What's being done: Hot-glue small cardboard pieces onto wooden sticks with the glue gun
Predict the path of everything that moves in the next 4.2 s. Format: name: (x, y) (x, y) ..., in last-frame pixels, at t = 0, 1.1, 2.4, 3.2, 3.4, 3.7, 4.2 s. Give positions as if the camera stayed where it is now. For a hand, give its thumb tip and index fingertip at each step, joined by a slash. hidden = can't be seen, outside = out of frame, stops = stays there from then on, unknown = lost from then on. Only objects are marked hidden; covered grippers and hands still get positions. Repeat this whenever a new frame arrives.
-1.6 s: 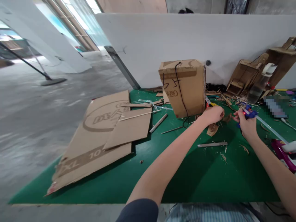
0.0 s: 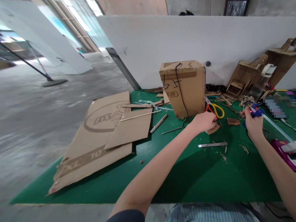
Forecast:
blue hot glue gun: (255, 112) (234, 125) (232, 127) (229, 128) (228, 129) (228, 130) (226, 131)
small cardboard model with wooden sticks: (213, 128) (205, 116) stops
left hand: (214, 124)/(215, 123) (205, 110)/(206, 110) (204, 109)/(205, 109) stops
right hand: (246, 107)/(243, 112) (222, 126)/(229, 130) (220, 128)/(230, 132) (219, 131)/(228, 134) (219, 131)/(227, 135) (218, 132)/(226, 136) (217, 133)/(225, 136)

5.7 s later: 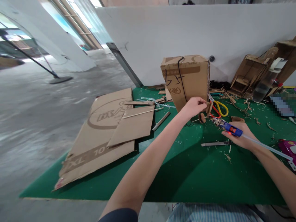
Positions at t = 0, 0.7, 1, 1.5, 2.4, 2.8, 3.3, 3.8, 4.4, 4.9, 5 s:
blue hot glue gun: (232, 130) (234, 128) (232, 130) (234, 128) (235, 127) (235, 127) (237, 124) (237, 125) (239, 127) stops
right hand: (222, 132)/(230, 135) (223, 131)/(232, 134) (222, 132)/(231, 135) (224, 130)/(233, 134) (225, 129)/(234, 133) (225, 129)/(234, 133) (226, 126)/(235, 130) (226, 126)/(232, 129) (226, 128)/(233, 132) stops

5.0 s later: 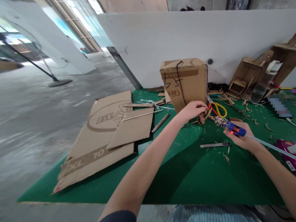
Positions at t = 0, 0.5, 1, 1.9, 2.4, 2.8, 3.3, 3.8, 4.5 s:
right hand: (223, 131)/(231, 135) (224, 128)/(233, 133) (226, 126)/(235, 132) stops

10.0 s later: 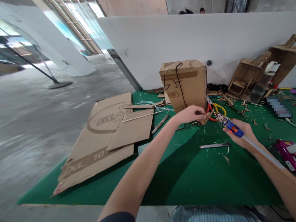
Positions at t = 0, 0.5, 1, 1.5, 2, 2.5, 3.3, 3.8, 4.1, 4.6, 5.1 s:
blue hot glue gun: (234, 128) (235, 128) (233, 130) (233, 128) (232, 130) (233, 128) (229, 132) stops
right hand: (224, 129)/(231, 131) (224, 128)/(231, 131) (223, 130)/(231, 133) (223, 129)/(232, 133) (222, 131)/(231, 134) (223, 129)/(229, 131) (220, 135)/(228, 136) stops

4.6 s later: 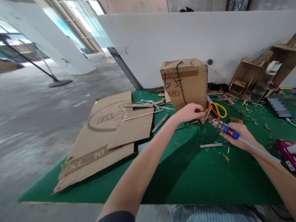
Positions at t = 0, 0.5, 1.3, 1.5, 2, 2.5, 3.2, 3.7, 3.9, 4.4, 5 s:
left hand: (205, 114)/(201, 117) (206, 114)/(201, 118) (205, 114)/(201, 117) (205, 114)/(201, 117) (206, 115)/(202, 118) (207, 116)/(203, 119) (204, 113)/(203, 114) (205, 112)/(204, 113) stops
right hand: (221, 134)/(228, 135) (220, 134)/(227, 135) (220, 136)/(228, 136) (219, 136)/(228, 137) (221, 132)/(230, 134) (223, 130)/(231, 133) (223, 129)/(228, 129) (223, 129)/(229, 131) stops

